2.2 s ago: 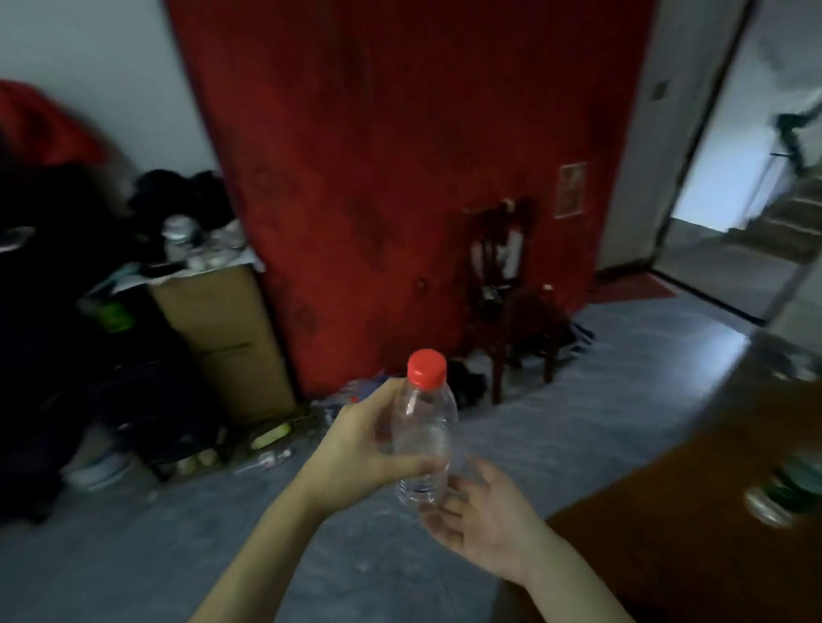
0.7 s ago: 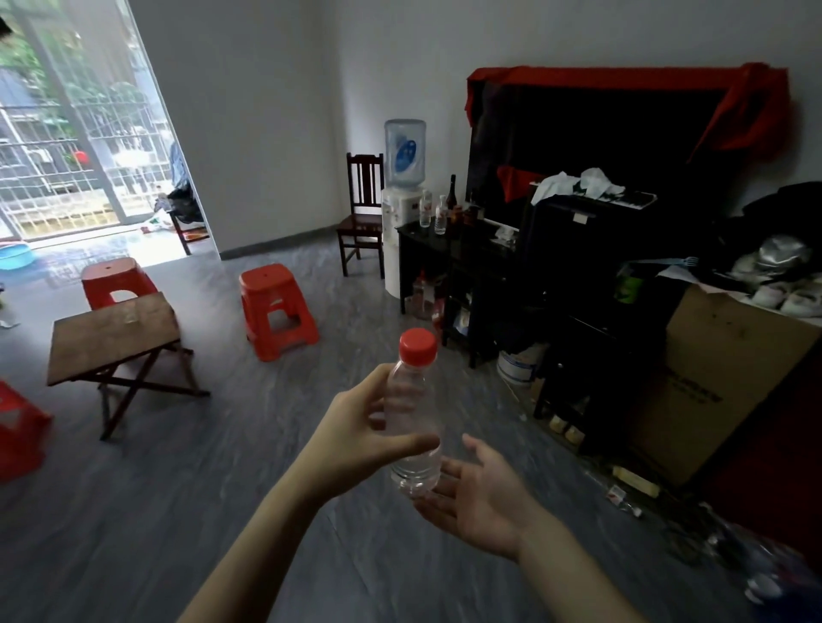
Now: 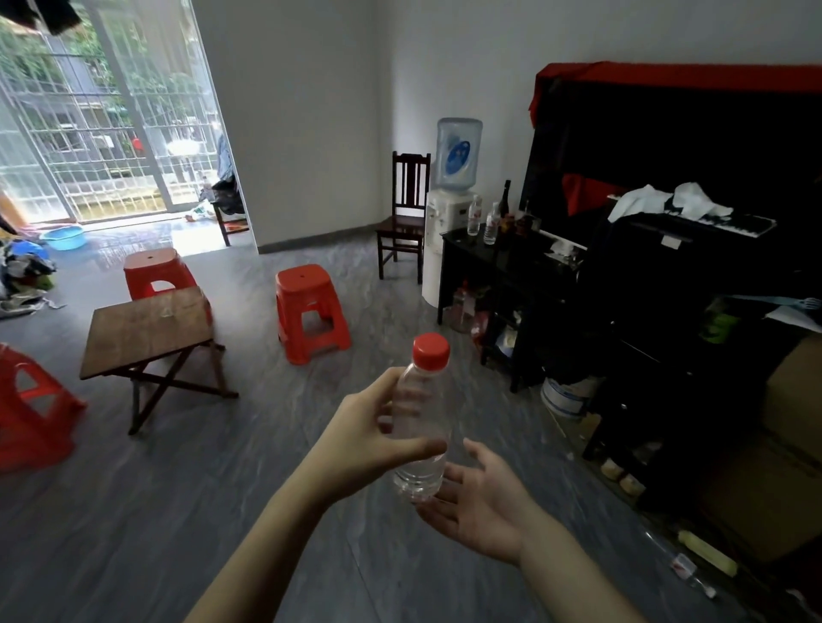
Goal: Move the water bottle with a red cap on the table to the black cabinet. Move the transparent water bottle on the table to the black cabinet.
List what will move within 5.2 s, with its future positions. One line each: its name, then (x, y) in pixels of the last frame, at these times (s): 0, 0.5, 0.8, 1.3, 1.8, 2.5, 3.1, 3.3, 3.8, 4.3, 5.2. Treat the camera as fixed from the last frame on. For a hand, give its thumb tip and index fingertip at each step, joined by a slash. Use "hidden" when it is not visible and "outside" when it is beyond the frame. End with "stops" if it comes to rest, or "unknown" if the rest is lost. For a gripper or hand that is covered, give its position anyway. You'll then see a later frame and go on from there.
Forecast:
clear water bottle with red cap: (423, 420) (379, 300) (392, 264) (418, 201) (416, 186) (434, 178) (493, 178) (500, 187) (508, 198) (512, 224) (509, 234)
left hand: (442, 445)/(431, 385) (387, 309)/(384, 273) (399, 267)/(398, 240) (424, 203)/(421, 181) (421, 185)/(420, 169) (435, 177)/(437, 164) (493, 178)/(499, 168) (499, 185)/(506, 177) (506, 195)/(514, 189) (510, 222)/(518, 215) (507, 215)/(516, 208)
right hand: (456, 441)/(413, 471) (410, 328)/(379, 350) (417, 292)/(391, 313) (441, 229)/(418, 245) (433, 212)/(415, 225) (448, 200)/(433, 209) (501, 199)/(486, 205) (507, 207)/(492, 213) (513, 215)/(500, 218) (517, 240)/(506, 243) (530, 206)/(523, 212)

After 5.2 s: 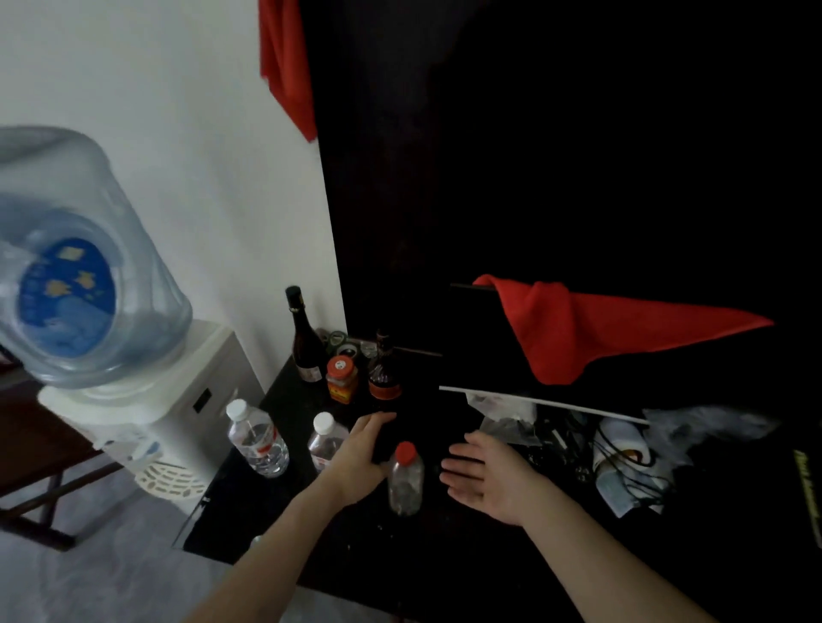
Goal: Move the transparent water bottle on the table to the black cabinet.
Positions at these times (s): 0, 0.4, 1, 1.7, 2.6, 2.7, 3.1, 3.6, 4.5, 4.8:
left hand: (390, 471)/(393, 418) (430, 423)/(405, 344) (494, 480)/(466, 367) outside unknown
right hand: (463, 439)/(446, 455) (462, 419)/(469, 389) (535, 497)/(596, 414) outside unknown

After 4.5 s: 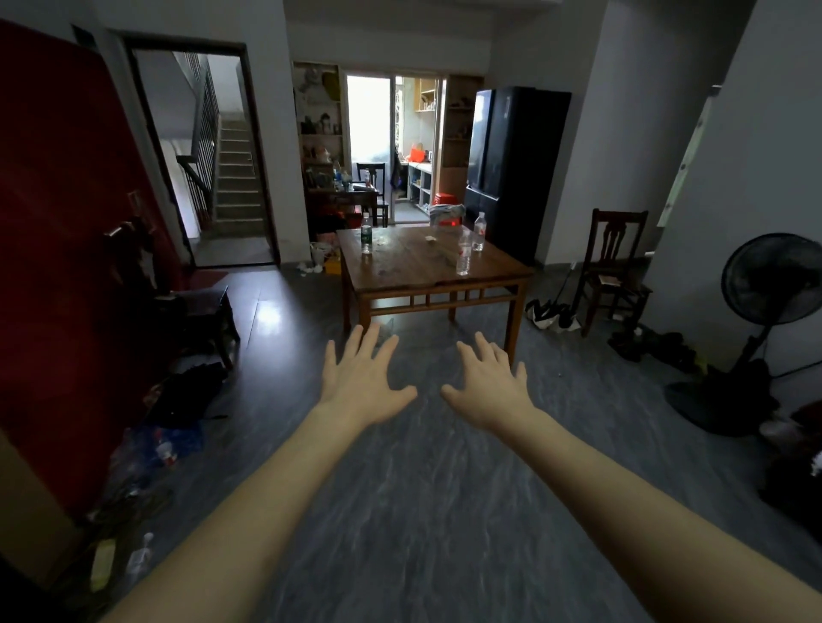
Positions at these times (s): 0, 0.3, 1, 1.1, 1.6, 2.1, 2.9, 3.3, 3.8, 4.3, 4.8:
clear water bottle with white cap: (464, 252) (464, 252) (464, 252) (464, 252) (464, 252) (464, 252) (464, 252) (464, 252) (464, 251) (458, 228) (445, 188)
left hand: (416, 382)/(394, 326) (413, 328)/(398, 286) (458, 265)/(447, 240) (462, 262)/(451, 239) (460, 248)/(452, 232) (462, 240)/(458, 226) (464, 247)/(457, 241) (465, 254)/(456, 249) (466, 258)/(463, 249) (459, 232)/(456, 225) (446, 191)/(443, 183)
right hand: (442, 382)/(461, 336) (432, 341)/(451, 307) (476, 264)/(488, 247) (480, 260)/(491, 244) (473, 249)/(481, 237) (471, 237)/(479, 228) (475, 242)/(480, 237) (473, 249)/(478, 245) (476, 259)/(482, 255) (468, 247)/(469, 251) (452, 212)/(445, 217)

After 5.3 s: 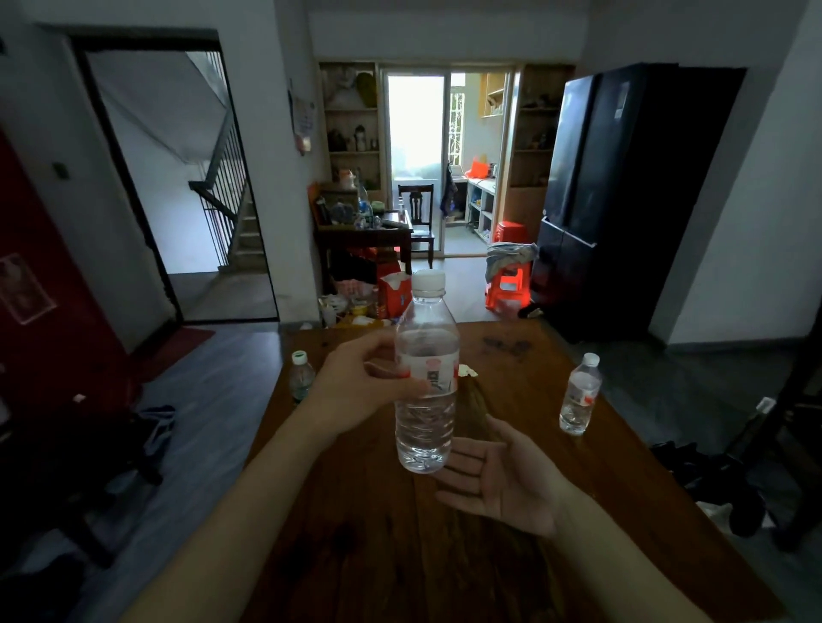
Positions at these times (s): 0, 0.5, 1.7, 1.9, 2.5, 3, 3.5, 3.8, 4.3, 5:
clear water bottle with white cap: (426, 375) (371, 389) hidden hidden hidden hidden hidden hidden hidden hidden
left hand: (424, 389)/(418, 352) (372, 412)/(356, 371) unknown
right hand: (483, 417)/(435, 450) (422, 423)/(387, 471) unknown

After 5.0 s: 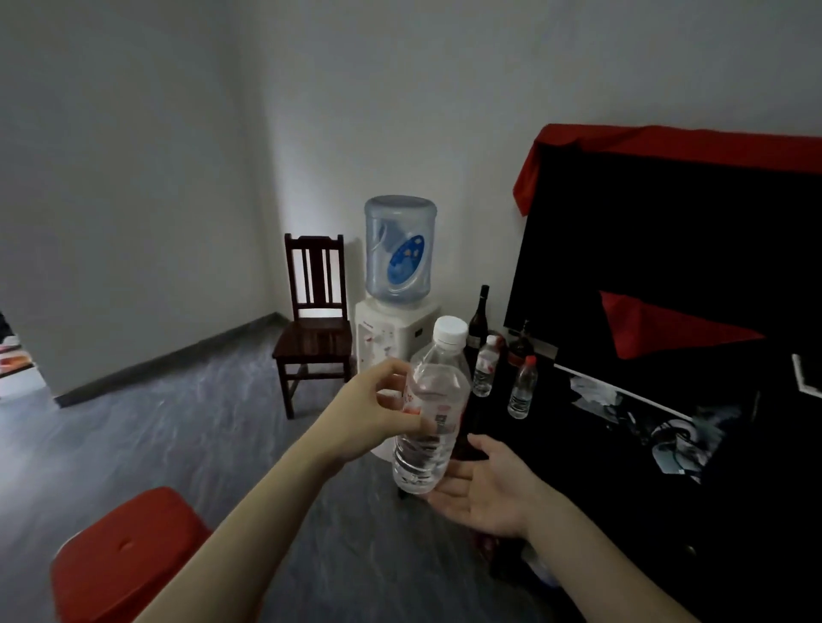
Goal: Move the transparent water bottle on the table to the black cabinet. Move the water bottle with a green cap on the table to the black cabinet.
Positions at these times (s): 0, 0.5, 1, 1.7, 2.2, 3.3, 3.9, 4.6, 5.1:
clear water bottle with white cap: (432, 409) (480, 340) (565, 344) (582, 382) (571, 408) stops
left hand: (429, 432)/(425, 388) (475, 354)/(476, 326) (561, 352)/(566, 330) (581, 384)/(581, 374) (569, 413)/(568, 398) (545, 384)/(550, 376) (557, 321)/(557, 294) (546, 335)/(550, 310) (542, 392)/(547, 352)
right hand: (462, 438)/(426, 474) (500, 369)/(474, 393) (577, 376)/(549, 391) (594, 423)/(570, 430) (589, 440)/(569, 440) (612, 367)/(598, 373) (589, 317)/(599, 305) (590, 333)/(614, 319) (573, 405)/(607, 383)

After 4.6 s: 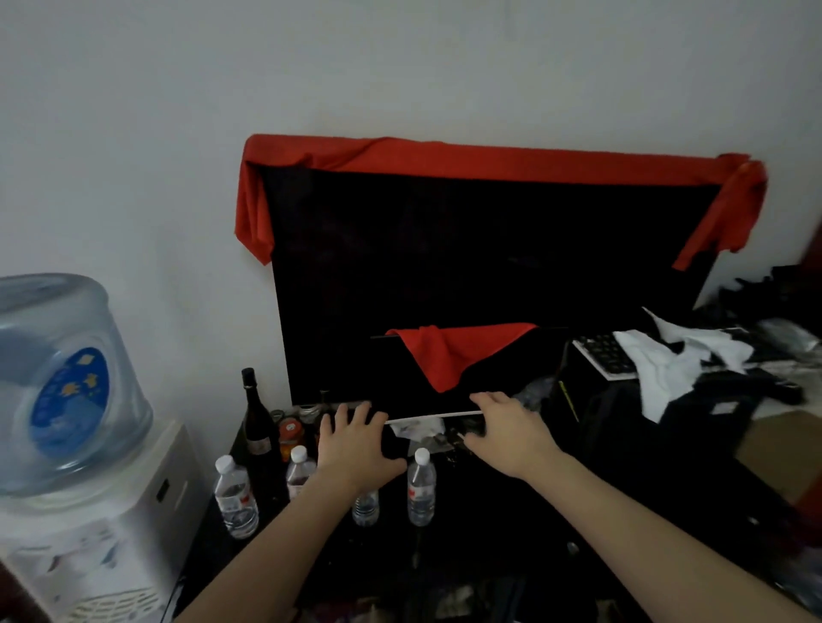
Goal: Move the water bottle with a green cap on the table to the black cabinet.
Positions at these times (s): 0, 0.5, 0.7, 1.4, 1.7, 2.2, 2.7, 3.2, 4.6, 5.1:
left hand: (406, 458)/(385, 408) outside/(459, 526) outside/(458, 595) unknown
right hand: (464, 432)/(471, 393) outside/(565, 538) outside/(598, 611) unknown

